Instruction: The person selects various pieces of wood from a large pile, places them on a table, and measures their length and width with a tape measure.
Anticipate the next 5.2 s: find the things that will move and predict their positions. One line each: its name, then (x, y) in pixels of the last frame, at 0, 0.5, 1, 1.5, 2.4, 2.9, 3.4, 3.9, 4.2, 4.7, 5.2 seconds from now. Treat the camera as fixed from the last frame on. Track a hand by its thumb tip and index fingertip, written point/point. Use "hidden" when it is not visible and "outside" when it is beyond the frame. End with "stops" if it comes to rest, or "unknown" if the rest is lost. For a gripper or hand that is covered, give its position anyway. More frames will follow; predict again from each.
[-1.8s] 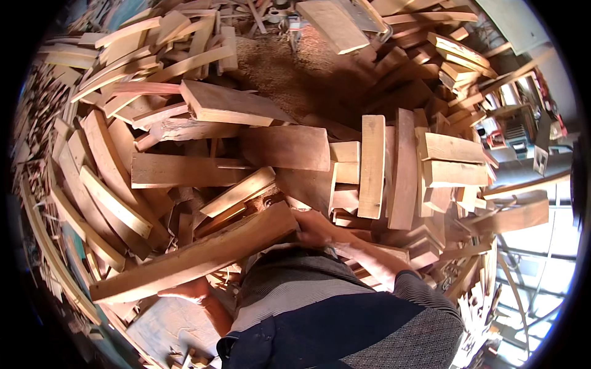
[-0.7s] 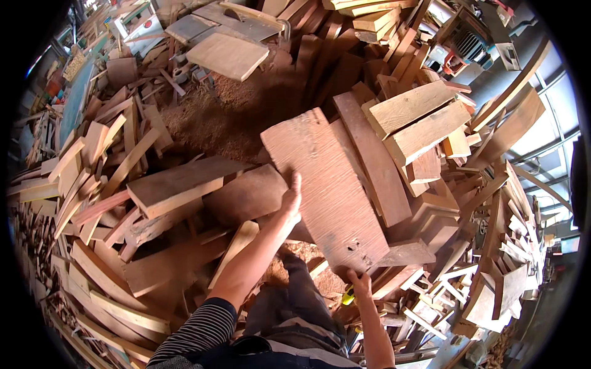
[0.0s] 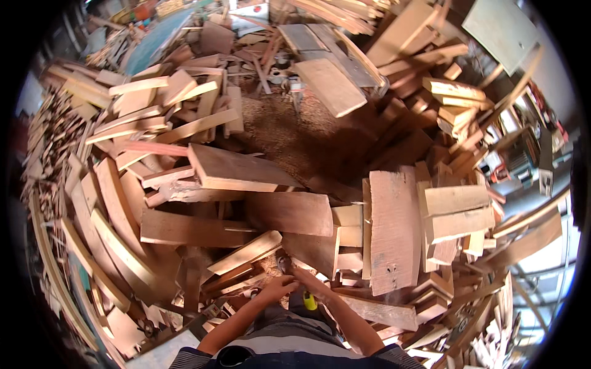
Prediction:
yellow tape measure: (309, 301) (282, 295) (253, 293) (264, 285) (273, 305) (311, 325) (341, 288) (329, 262) (317, 259) (334, 281) (328, 296)
left hand: (297, 285)/(298, 283) (266, 294)/(266, 286) (234, 296)/(233, 291) (244, 288)/(246, 285) (224, 313)/(225, 313) (183, 317)/(182, 318) (213, 301)/(216, 304) (218, 308)/(220, 310) (211, 307)/(214, 309) (199, 287)/(200, 292) (193, 280)/(192, 284)
right hand: (295, 275)/(292, 273) (242, 288)/(242, 276) (234, 295)/(228, 295) (242, 288)/(239, 287) (252, 297)/(253, 292) (303, 311)/(304, 311) (324, 280)/(323, 283) (316, 259)/(317, 261) (306, 256)/(308, 258) (321, 276)/(323, 280) (315, 294)/(316, 292)

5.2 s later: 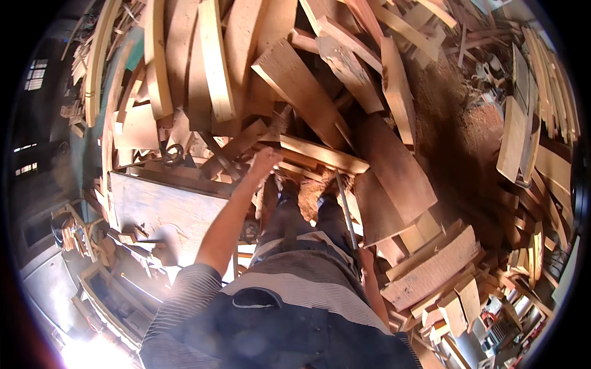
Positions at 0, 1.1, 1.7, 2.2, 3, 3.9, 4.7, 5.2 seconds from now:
long thick brown plank: (300, 92) (302, 98) (297, 135) (306, 175) (314, 200) (329, 200) (250, 255) (248, 259)
yellow tape measure: (358, 263) (339, 302) (354, 266) (380, 240) (363, 225) (346, 199) (268, 308) (285, 327)
left hand: (282, 156)/(276, 159) (269, 70)/(262, 65) (291, 139)/(274, 127) (293, 229)/(288, 202) (310, 263)/(311, 252) (294, 287)/(292, 279) (252, 348)/(247, 348) (270, 337)/(263, 337)
right hand: (352, 252)/(353, 250) (344, 290)/(339, 293) (362, 252)/(357, 253) (381, 223)/(376, 226) (351, 210)/(353, 214) (323, 185)/(317, 191) (248, 307)/(254, 299) (267, 335)/(270, 324)

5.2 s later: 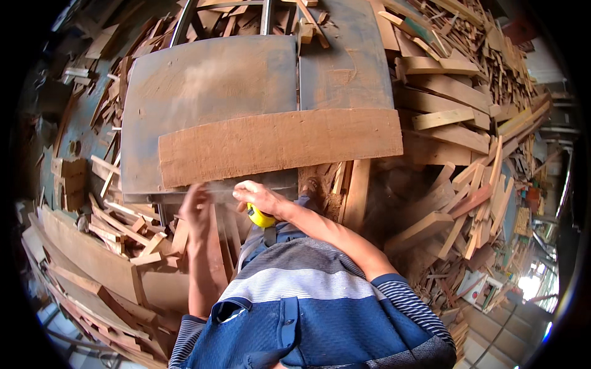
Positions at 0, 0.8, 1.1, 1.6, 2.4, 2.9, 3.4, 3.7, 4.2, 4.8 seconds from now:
yellow tape measure: (260, 216) (360, 197) (406, 171) (406, 146) (404, 147) (405, 148) (402, 159) (359, 191) (317, 206) (315, 213)
left hand: (210, 197)/(207, 185) (263, 184)/(261, 183) (157, 168)/(156, 172) (156, 157)/(155, 159) (153, 158)/(150, 160) (154, 158)/(153, 160) (158, 156)/(158, 158) (163, 154)/(162, 155) (162, 153)/(159, 153) (144, 156)/(152, 156)
right hand: (236, 193)/(238, 191) (341, 190)/(335, 189) (399, 155)/(398, 154) (399, 132)/(402, 133) (401, 134)/(404, 136) (402, 135)/(405, 137) (397, 142)/(400, 143) (353, 174)/(355, 174) (302, 193)/(302, 190) (302, 199)/(300, 196)

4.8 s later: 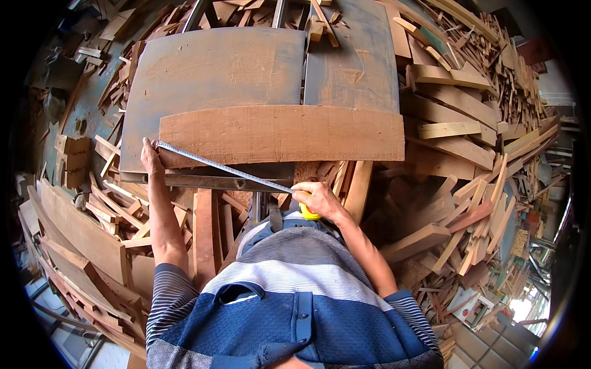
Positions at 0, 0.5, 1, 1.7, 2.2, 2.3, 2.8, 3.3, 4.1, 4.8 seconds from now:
long thick brown plank: (283, 134) (283, 134) (280, 139) (275, 146) (275, 163) (274, 163) (273, 165) (275, 162) stops
yellow tape measure: (309, 211) (319, 208) (344, 198) (343, 176) (382, 201) (393, 207) (401, 201) (387, 213) (378, 206) (379, 205)
left hand: (146, 137)/(154, 137) (152, 120)/(159, 128) (171, 115)/(168, 123) (121, 139)/(125, 136) (120, 162)/(130, 164) (122, 164)/(132, 167) (125, 173)/(134, 176) (140, 170)/(142, 173) (146, 162)/(145, 164) (145, 164)/(149, 166)
right hand: (297, 195)/(295, 192) (315, 189)/(312, 192) (349, 180)/(344, 183) (346, 159)/(342, 157) (393, 185)/(388, 182) (408, 191)/(399, 184) (410, 181)/(405, 183) (397, 194)/(391, 199) (393, 190)/(384, 193) (395, 188)/(385, 192)

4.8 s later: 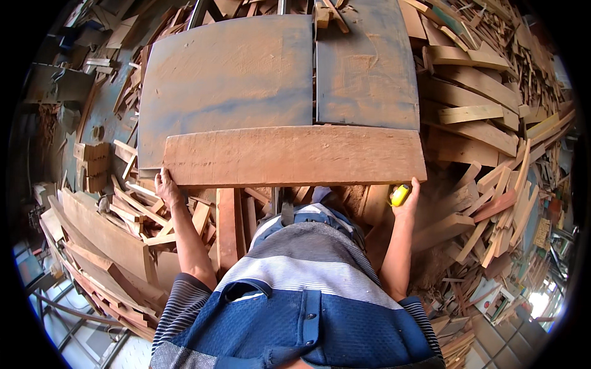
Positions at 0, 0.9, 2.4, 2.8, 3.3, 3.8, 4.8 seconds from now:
long thick brown plank: (295, 156) (293, 155) (296, 146) (300, 127) (300, 143) (300, 160) (288, 175)
yellow tape measure: (400, 195) (401, 195) (409, 175) (410, 166) (400, 188) (396, 200) (406, 211)
left hand: (162, 168)/(166, 170) (163, 166)/(167, 170) (165, 154)/(166, 164) (182, 141)/(175, 140) (183, 156)/(180, 156) (183, 173)/(180, 171) (185, 189)/(175, 186)
right hand: (416, 176)/(406, 181) (417, 175)/(405, 181) (418, 154)/(414, 160) (417, 147)/(410, 153) (413, 170)/(404, 175) (411, 184)/(401, 188) (421, 192)/(412, 198)

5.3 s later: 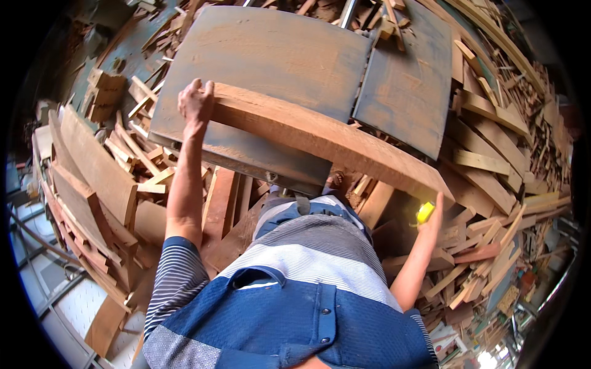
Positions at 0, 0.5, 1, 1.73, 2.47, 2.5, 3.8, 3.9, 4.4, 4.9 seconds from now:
long thick brown plank: (328, 138) (345, 121) (345, 125) (346, 125) (349, 127) (350, 127) (343, 121) (343, 119) (338, 114) (338, 114)
yellow tape measure: (425, 212) (364, 221) (417, 183) (401, 209) (420, 217) (420, 217) (366, 197) (336, 193) (290, 176) (283, 176)
left hand: (211, 81)/(202, 85) (220, 54)/(213, 60) (218, 55)/(211, 63) (216, 55)/(210, 61) (214, 54)/(206, 60) (214, 55)/(206, 60) (220, 55)/(214, 61) stops
right hand: (441, 192)/(431, 195) (358, 210)/(358, 210) (425, 173)/(420, 170) (402, 200)/(406, 195) (421, 208)/(424, 207) (420, 209)/(423, 207) (375, 175)/(371, 173) (341, 166)/(340, 167) (289, 147)/(292, 151) (283, 151)/(287, 156)

